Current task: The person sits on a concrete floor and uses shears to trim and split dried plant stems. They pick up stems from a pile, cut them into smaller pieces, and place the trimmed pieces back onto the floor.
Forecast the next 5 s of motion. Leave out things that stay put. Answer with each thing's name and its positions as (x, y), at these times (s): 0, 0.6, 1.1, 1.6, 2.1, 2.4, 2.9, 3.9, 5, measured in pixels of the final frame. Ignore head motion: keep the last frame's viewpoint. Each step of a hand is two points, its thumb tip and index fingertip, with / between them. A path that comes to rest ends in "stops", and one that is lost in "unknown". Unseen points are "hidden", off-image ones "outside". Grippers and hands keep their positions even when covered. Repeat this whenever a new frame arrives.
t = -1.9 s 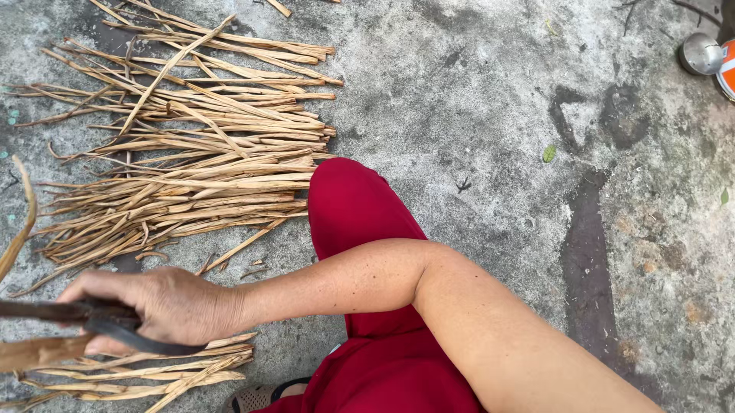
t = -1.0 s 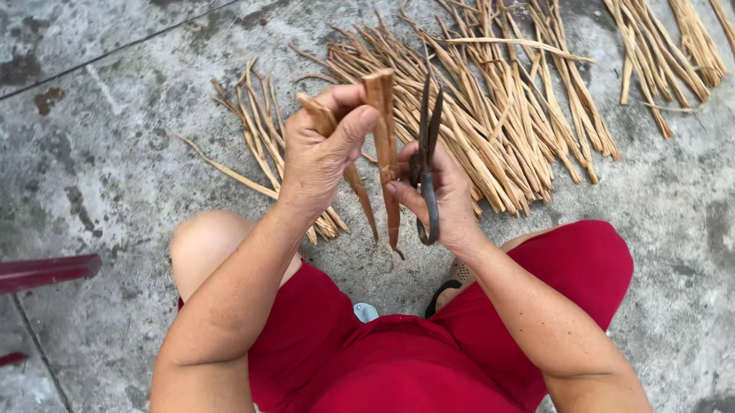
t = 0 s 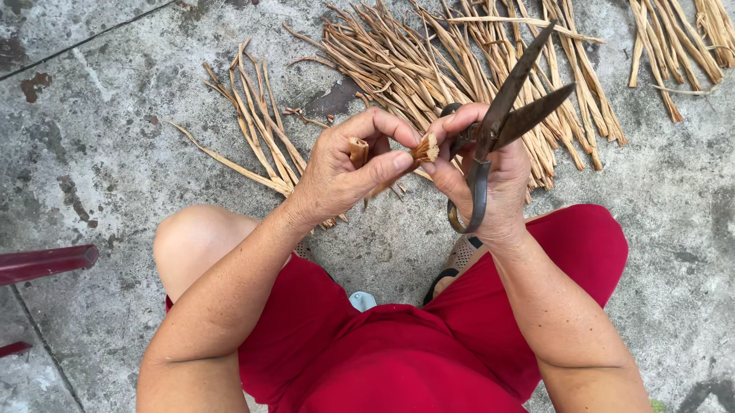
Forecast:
large dark metal shears: (485, 135) (485, 132) (483, 123) (479, 132) (432, 142) (423, 146) (414, 146) (513, 117) (693, 178)
dried tan plant stem: (358, 153) (358, 151) (358, 166) (364, 174) (345, 161) (341, 162) (337, 164) hidden hidden
dried reddish-brown plant stem: (418, 156) (406, 189) (418, 180) (419, 189) (414, 177) (402, 180) (400, 185) hidden hidden
left hand: (410, 162)/(412, 145) (405, 150)/(408, 143) (409, 159)/(406, 147) (414, 161)/(416, 148) (386, 125)/(383, 119) (377, 127)/(375, 120) (372, 119)/(368, 121) unknown
right hand: (419, 162)/(449, 131) (424, 157)/(452, 125) (427, 149)/(448, 115) (425, 149)/(450, 124) (390, 189)/(423, 118) (387, 196)/(416, 127) (384, 190)/(412, 137) (475, 128)/(484, 117) (657, 192)/(649, 185)

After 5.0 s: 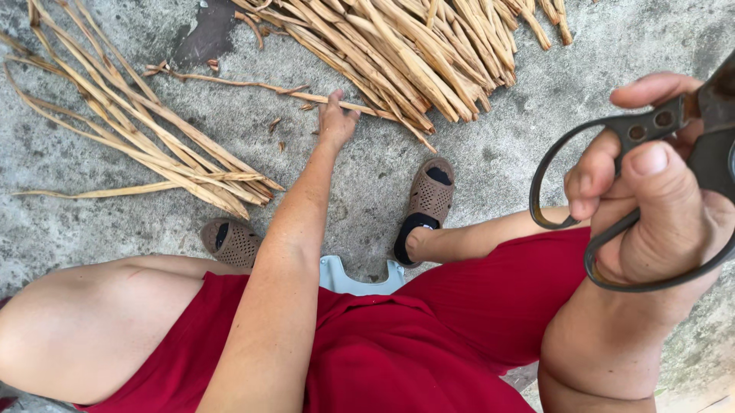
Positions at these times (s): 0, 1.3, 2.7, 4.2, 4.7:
large dark metal shears: (695, 120) (443, 84) (341, 112) (406, 61) (293, 116)
slender dark brown dried stem: hidden (330, 47) (192, 85) (71, 133) (257, 183)
thick golden-brown dried stem: hidden (319, 28) outside (159, 61) (429, 281)
left hand: (362, 96)/(342, 68) (349, 53)/(351, 23) (209, 117)/(216, 70) (102, 130)/(128, 96) (402, 319)/(403, 263)
right hand: (643, 153)/(632, 126) (413, 126)/(441, 80) (336, 183)/(345, 95) (370, 116)/(382, 84) (286, 159)/(282, 138)

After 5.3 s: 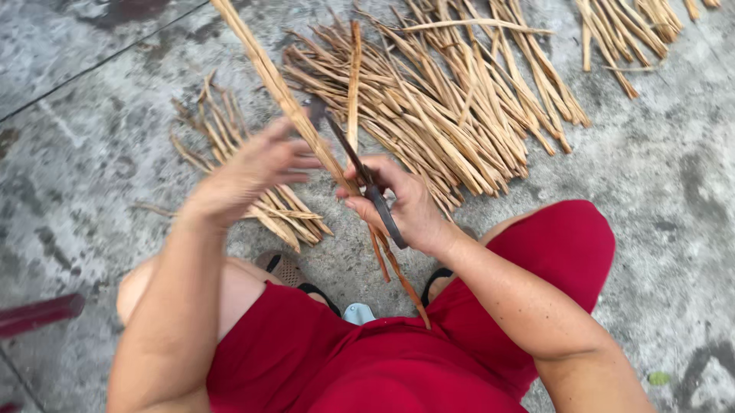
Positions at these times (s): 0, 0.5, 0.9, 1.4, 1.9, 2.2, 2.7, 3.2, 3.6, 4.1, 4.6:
large dark metal shears: (363, 174) (357, 214) (358, 203) (457, 112) (433, 129) (394, 145) (386, 147) (415, 143) (376, 169) (410, 168) (397, 164)
slender dark brown dried stem: (354, 132) (298, 123) (269, 134) (391, 157) (375, 185) (366, 177) (364, 180) (355, 170) (334, 136) (230, 80) (291, 191)
thick golden-brown dried stem: (322, 149) (282, 152) (265, 160) (349, 178) (340, 164) (328, 162) (325, 162) (320, 161) (305, 141) (347, 143) (337, 133)
left hand: (285, 134)/(298, 103) (253, 83)/(276, 53) (253, 92)/(268, 74) (380, 172)/(392, 161) (376, 152)/(377, 140) (361, 144)/(360, 135) (357, 143)/(356, 140) (346, 134)/(346, 127) (328, 120)/(339, 108) (244, 134)/(217, 52) (293, 123)/(289, 108)
right hand: (351, 202)/(353, 173) (350, 233)/(345, 210) (352, 225)/(350, 187) (405, 144)/(430, 107) (390, 168)/(415, 117) (369, 194)/(391, 127) (360, 194)/(381, 137) (369, 171)/(383, 144) (343, 197)/(354, 170) (368, 190)/(380, 163) (366, 184)/(378, 160)

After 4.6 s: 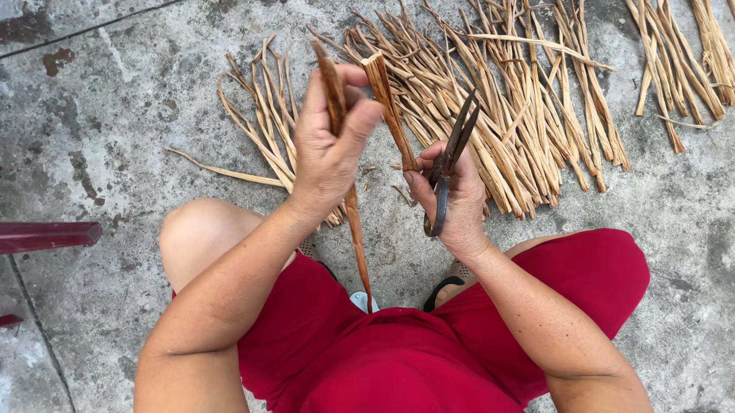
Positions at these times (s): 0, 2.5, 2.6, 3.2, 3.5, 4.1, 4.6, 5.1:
large dark metal shears: (444, 164) (556, 121) (566, 124) (658, 190) (693, 206) (660, 196) (482, 160) (438, 154)
thick golden-brown dried stem: (393, 120) hidden (373, 123) hidden hidden hidden hidden hidden
broad dried stem with bent tip: hidden hidden hidden hidden hidden (446, 159) (454, 165) (405, 137)
thick ridged tan dried stem: hidden hidden hidden hidden hidden hidden (429, 111) (396, 113)
right hand: (408, 177)/(426, 156) (528, 133)/(530, 133) (538, 137)/(541, 138) (657, 196)/(632, 191) (703, 216)/(659, 212) (620, 205)/(610, 197) (461, 183)/(490, 155) (404, 176)/(422, 158)

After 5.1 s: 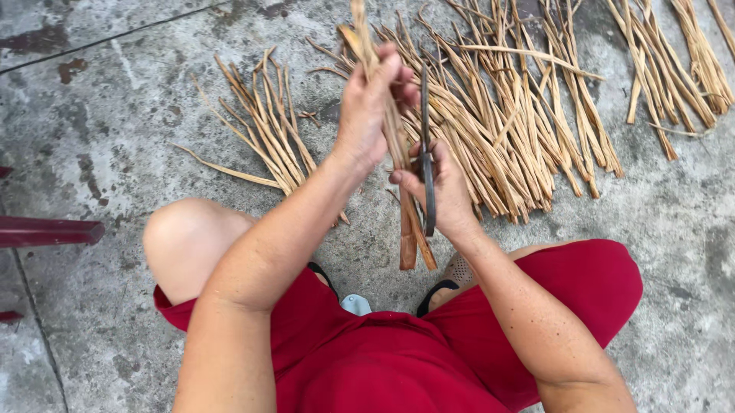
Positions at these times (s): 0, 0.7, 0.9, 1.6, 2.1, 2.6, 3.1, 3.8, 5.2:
large dark metal shears: (426, 155) (446, 152) (449, 151) (459, 140) (471, 131) (398, 167) (438, 145) (376, 208) (470, 141)
broad dried stem with bent tip: (394, 138) (298, 73) (337, 83) (351, 97) (365, 123) (469, 267) (405, 167) (352, 147) (418, 176)
thick ridged tan dried stem: (385, 115) (311, 55) (358, 79) (347, 120) (376, 130) (397, 205) (411, 129) (337, 132) (384, 149)
left hand: (393, 60)/(395, 53) (312, 50)/(338, 47) (348, 94)/(367, 95) (359, 119)/(375, 119) (370, 136)/(383, 137) (473, 267)/(484, 251) (354, 90)/(371, 102) (348, 83)/(357, 71) (414, 169)/(416, 151)
right hand: (394, 176)/(411, 160) (414, 170)/(425, 143) (421, 181)/(430, 141) (429, 170)/(442, 145) (441, 156)/(453, 143) (395, 171)/(382, 175) (400, 178)/(410, 152) (365, 226)/(365, 208) (421, 160)/(448, 126)

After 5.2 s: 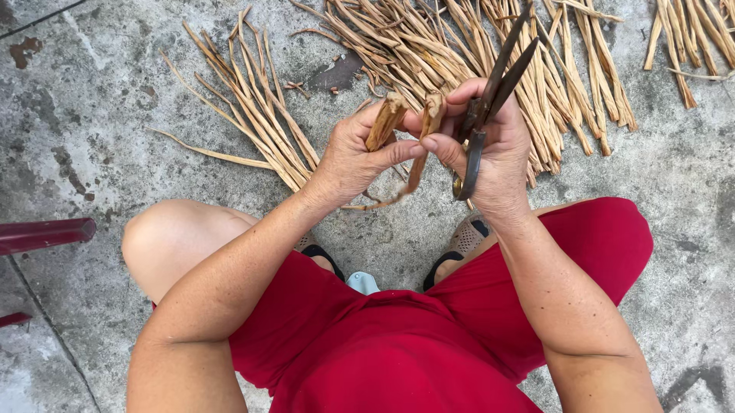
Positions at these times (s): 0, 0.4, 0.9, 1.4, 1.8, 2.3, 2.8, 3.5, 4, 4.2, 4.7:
large dark metal shears: (479, 115) (477, 114) (482, 111) (470, 117) (441, 123) (416, 124) (413, 124) (412, 104) (478, 95) (459, 99) (522, 74)
broad dried stem with bent tip: (421, 155) (419, 162) (420, 174) (414, 182) (398, 156) (383, 164) (381, 169) (386, 151) (375, 192) (365, 206) (352, 161)
thick ridged tan dried stem: (382, 126) (386, 133) (380, 138) (385, 131) (343, 124) (337, 122) (338, 121) (339, 122) (382, 127) (398, 137) (408, 149)
left hand: (417, 147)/(417, 126) (417, 152)/(417, 137) (417, 152)/(409, 125) (416, 150)/(417, 130) (383, 111)/(385, 104) (372, 105)/(375, 104) (371, 99)/(374, 102) (369, 94)/(377, 84) (404, 130)/(403, 120) (425, 157)/(418, 138) (380, 108)/(378, 110)
right hand: (424, 139)/(453, 98) (423, 144)/(453, 100) (424, 136)/(456, 98) (417, 138)/(451, 100) (399, 168)/(431, 93) (381, 177)/(414, 105) (385, 169)/(413, 117) (385, 148)/(396, 109) (419, 120)/(450, 92) (411, 125)/(439, 90) (461, 102)/(487, 73)

